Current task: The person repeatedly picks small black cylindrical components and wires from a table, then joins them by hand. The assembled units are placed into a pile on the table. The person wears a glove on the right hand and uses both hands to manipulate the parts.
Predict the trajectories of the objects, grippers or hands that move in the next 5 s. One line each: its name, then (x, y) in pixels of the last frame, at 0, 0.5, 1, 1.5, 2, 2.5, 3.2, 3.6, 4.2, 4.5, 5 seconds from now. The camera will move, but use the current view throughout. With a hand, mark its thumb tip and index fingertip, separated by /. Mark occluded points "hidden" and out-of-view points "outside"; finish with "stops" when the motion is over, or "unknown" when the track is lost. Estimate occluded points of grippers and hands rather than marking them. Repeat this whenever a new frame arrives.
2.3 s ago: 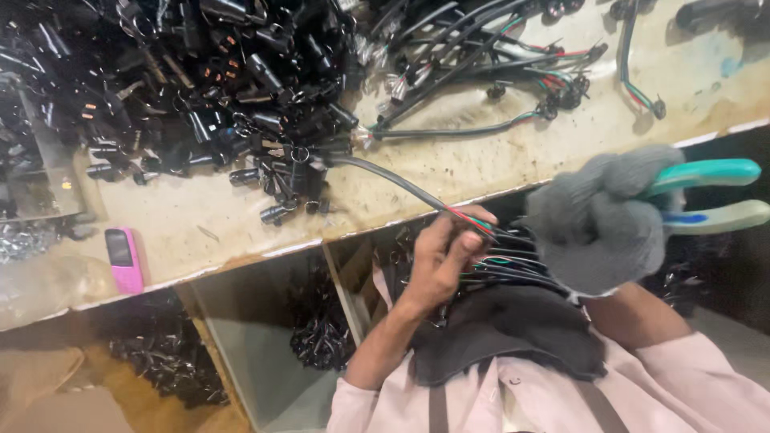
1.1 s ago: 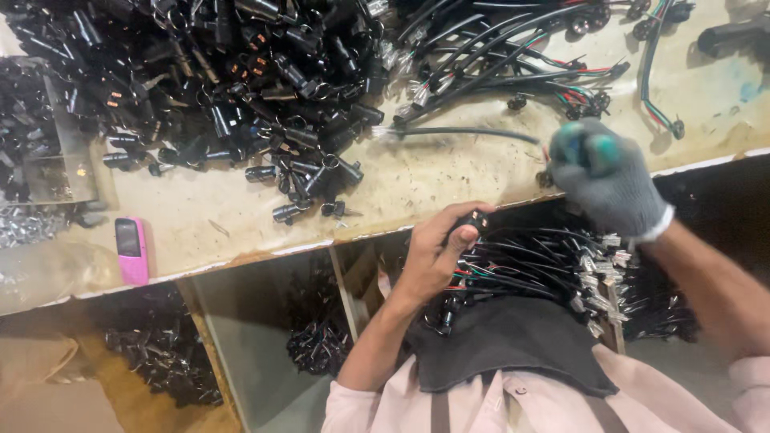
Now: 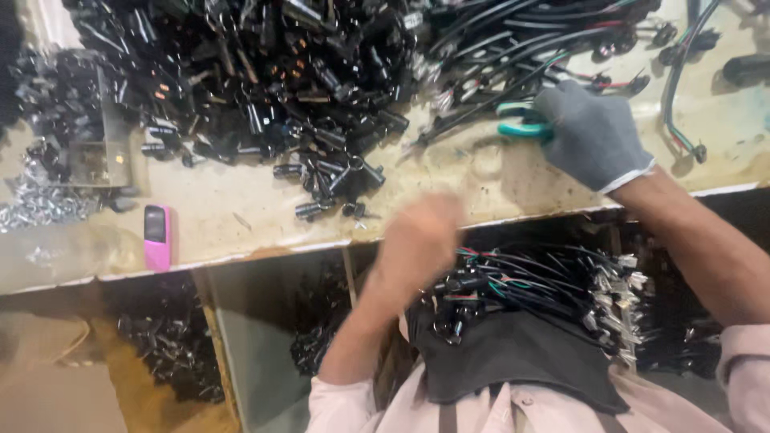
teal-handled pliers: (529, 120) (552, 219) (520, 178) (500, 282) (563, 186) (491, 142) (478, 160) (483, 134) (549, 153) (556, 180) (526, 247)
black wire harness: hidden (545, 142) (545, 117) (504, 197) (484, 188) hidden hidden hidden hidden hidden hidden
black wire harness: hidden hidden hidden hidden hidden hidden hidden hidden (468, 144) (469, 156) (430, 210)
black lock cylinder: hidden (363, 141) (450, 259) (471, 246) (465, 238) (438, 233) hidden hidden hidden hidden hidden
black lock cylinder: hidden hidden hidden hidden hidden hidden hidden (350, 167) (431, 232) (458, 225) (480, 240)
left hand: (447, 217)/(451, 185) (363, 138)/(364, 115) (457, 252)/(467, 247) (485, 237)/(494, 231) (475, 234)/(478, 224) (447, 251)/(463, 212) (377, 213)/(361, 195) (362, 167)/(339, 155) (437, 227)/(437, 218) (460, 224)/(469, 212) (494, 239)/(504, 227)
right hand: (529, 117)/(539, 110) (555, 208)/(556, 193) (524, 179)/(520, 162) (499, 258)/(491, 245) (513, 213)/(519, 212) (511, 122)/(502, 92) (499, 144)/(505, 133) (491, 133)/(507, 120) (558, 157)/(547, 116) (545, 171)/(552, 159) (521, 243)/(512, 227)

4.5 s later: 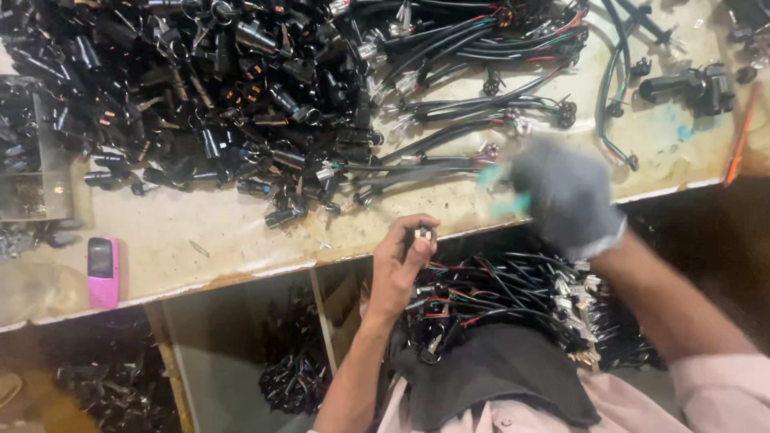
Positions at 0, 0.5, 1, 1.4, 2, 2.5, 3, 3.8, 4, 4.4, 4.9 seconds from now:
teal-handled pliers: (508, 190) (487, 255) (572, 243) (502, 192) (465, 222) (503, 234) (483, 175) (486, 195) (483, 305) (483, 258) (530, 281)
black wire harness: (427, 172) (394, 225) (402, 249) hidden hidden hidden hidden hidden hidden hidden hidden
black wire harness: hidden (420, 178) (420, 178) (420, 178) (405, 201) (402, 220) hidden hidden hidden hidden hidden
black wire harness: hidden (409, 171) (409, 171) (409, 171) (409, 171) (409, 171) (408, 173) (413, 174) (409, 223) (390, 241) (395, 253)
black lock cylinder: (422, 238) (444, 252) (451, 274) hidden hidden hidden hidden hidden hidden hidden hidden
black lock cylinder: hidden hidden hidden hidden (428, 229) (457, 265) hidden hidden hidden hidden hidden
black lock cylinder: hidden hidden hidden hidden hidden hidden hidden (423, 238) (439, 273) (436, 278) (417, 303)
left hand: (423, 237)/(432, 225) (457, 250)/(465, 237) (475, 270)/(472, 248) (411, 244)/(418, 223) (433, 236)/(432, 207) (469, 272)/(464, 252) (464, 313)/(473, 261) (426, 252)/(426, 221) (448, 276)/(456, 256) (445, 281)/(443, 265) (432, 304)/(424, 280)
right hand: (498, 182)/(503, 172) (482, 252)/(473, 237) (505, 256)/(522, 250) (516, 194)/(502, 174) (480, 215)/(480, 202) (488, 243)/(489, 239) (480, 184)/(473, 172) (484, 194)/(484, 182) (476, 274)/(468, 257) (457, 272)/(455, 256) (458, 289)/(464, 279)

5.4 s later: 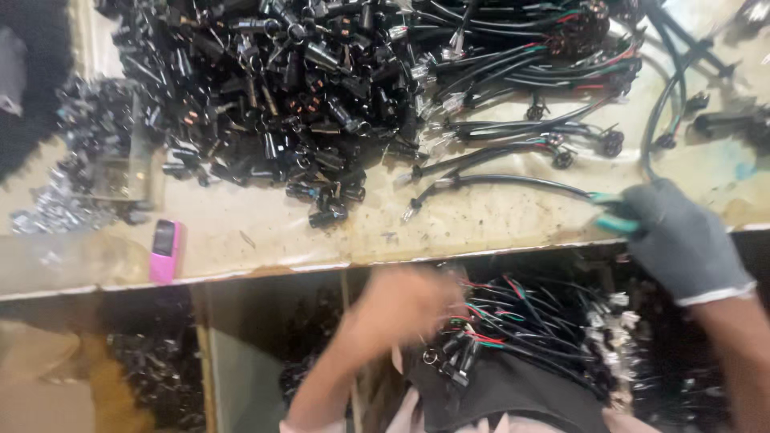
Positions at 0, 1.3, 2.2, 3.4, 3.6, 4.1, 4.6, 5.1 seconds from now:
teal-handled pliers: (618, 212) (502, 309) (510, 314) (670, 275) (606, 187) (522, 271) (533, 212) (539, 307)
black wire harness: (517, 180) (450, 211) (476, 202) (487, 230) hidden hidden hidden hidden
black wire harness: hidden hidden (472, 143) (472, 143) (472, 143) (460, 208) (451, 171) (442, 204)
black lock cylinder: hidden (473, 291) (485, 287) (503, 316) hidden hidden hidden hidden
left hand: (436, 288)/(439, 277) (495, 294)/(502, 262) (504, 290)/(509, 271) (517, 331)/(523, 299) (483, 336)/(510, 284) (427, 131)/(402, 120) (529, 335)/(538, 326) (481, 300)/(478, 260)
right hand: (618, 219)/(616, 197) (501, 298)/(497, 270) (504, 305)/(509, 281) (572, 285)/(561, 279) (550, 204)/(555, 194) (534, 259)/(527, 247) (526, 216)/(536, 189) (500, 294)/(504, 280)

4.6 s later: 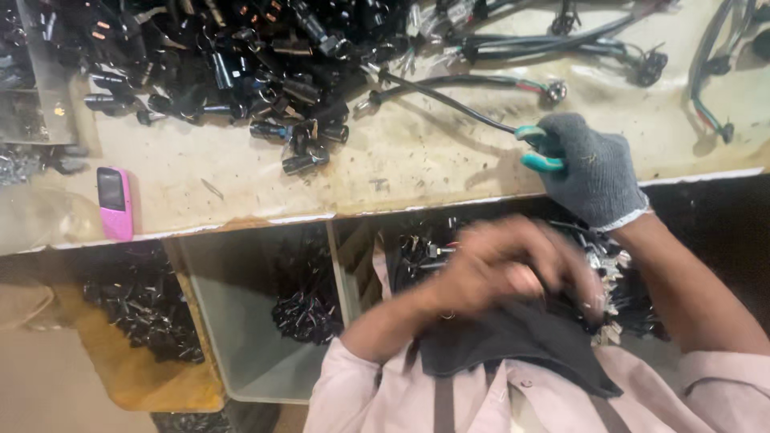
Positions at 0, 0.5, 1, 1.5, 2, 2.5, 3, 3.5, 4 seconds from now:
teal-handled pliers: (541, 149) (546, 260) (685, 227) (541, 103) (498, 173) (507, 244) (612, 144) (526, 191) (538, 198)
black wire harness: (455, 105) (449, 152) (455, 170) hidden hidden hidden hidden hidden hidden
black wire harness: (463, 81) (463, 81) (463, 81) (450, 91) (435, 148) (434, 177) (464, 140) (439, 117) (480, 146)
black lock cylinder: hidden (473, 234) (487, 256) hidden hidden hidden hidden hidden hidden
black lock cylinder: hidden hidden hidden hidden (292, 124) (467, 224) (528, 169) (630, 121) outside
left hand: (541, 300)/(548, 286) (481, 250)/(480, 208) (497, 262)/(500, 232) (441, 224)/(451, 195) (328, 118)/(303, 81) (483, 225)/(490, 204) (525, 183)/(531, 151) (591, 90)/(640, 42) (344, 114)/(335, 91)
right hand: (532, 153)/(549, 121) (503, 245)/(509, 231) (572, 218)/(578, 218) (545, 117)/(545, 97) (516, 166)/(518, 159) (498, 238)/(496, 218) (596, 147)/(612, 124) (540, 181)/(547, 164) (556, 187)/(560, 174)

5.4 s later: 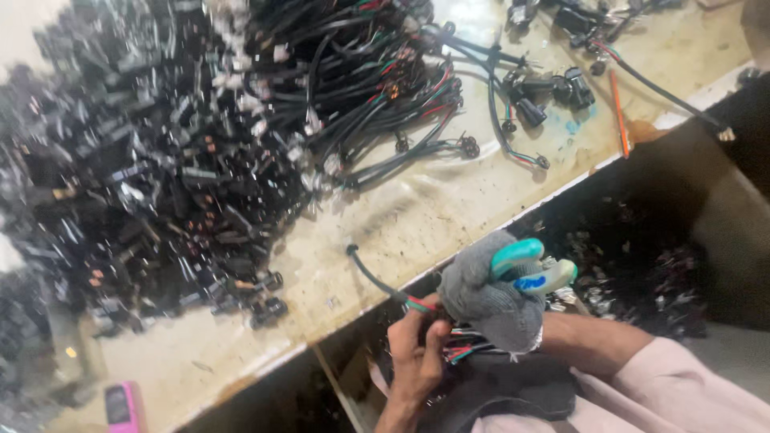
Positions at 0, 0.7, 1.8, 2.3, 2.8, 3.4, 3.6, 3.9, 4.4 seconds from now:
teal-handled pliers: (527, 267) (486, 87) (492, 283) (491, 276) (469, 263) (456, 255) (431, 243) (416, 239) (417, 215)
black lock cylinder: hidden hidden (434, 303) (449, 311) (429, 298) (421, 292) (414, 282) (399, 280) (389, 306)
left hand: (440, 316)/(442, 299) (523, 161)/(532, 145) (434, 319)/(424, 281) (461, 315)/(443, 268) (437, 297)/(428, 265) (432, 284)/(426, 259) (417, 280)/(410, 256) (401, 277)/(400, 255) (369, 284)/(383, 281)
right hand: (473, 284)/(486, 282) (504, 89)/(500, 87) (456, 298)/(451, 275) (456, 303)/(450, 291) (442, 282)/(443, 278) (434, 274)/(431, 269) (416, 271)/(415, 269) (402, 270)/(404, 263) (411, 218)/(402, 213)

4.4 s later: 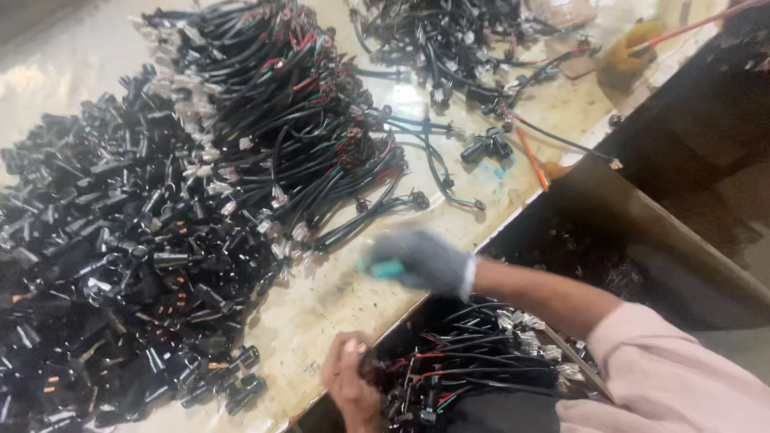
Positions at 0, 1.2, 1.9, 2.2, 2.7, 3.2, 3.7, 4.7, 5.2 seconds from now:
teal-handled pliers: (383, 266) (425, 346) (386, 227) (420, 248) (443, 354) (466, 258) (407, 242) (445, 241) (429, 324)
black wire harness: hidden (340, 280) (346, 281) (350, 262) (354, 316) (350, 330) hidden hidden hidden
black wire harness: hidden (355, 264) (355, 264) (355, 264) (355, 264) (355, 264) (351, 257) (369, 251) (349, 305)
black wire harness: hidden (355, 257) (355, 257) (355, 257) (355, 257) (355, 257) (347, 252) (338, 235) (338, 235)
black lock cylinder: (371, 364) (374, 359) (374, 346) (391, 358) (412, 351) (414, 359) hidden hidden hidden
black lock cylinder: hidden (243, 393) (243, 393) (243, 393) (243, 393) (243, 393) (280, 385) (351, 370) (400, 352)
left hand: (348, 344)/(361, 339) (342, 360)/(364, 355) (382, 350)/(372, 330) (399, 353)/(390, 320) (424, 340)/(423, 324) (429, 353)/(413, 326) (292, 370)/(271, 351) (366, 376)/(348, 353) (414, 344)/(412, 335)
right hand: (379, 270)/(369, 266) (408, 351)/(395, 340) (389, 226)/(384, 215) (426, 253)/(423, 232) (436, 356)/(421, 341) (437, 296)/(442, 287) (411, 246)/(403, 239) (430, 272)/(425, 268) (413, 341)/(408, 331)

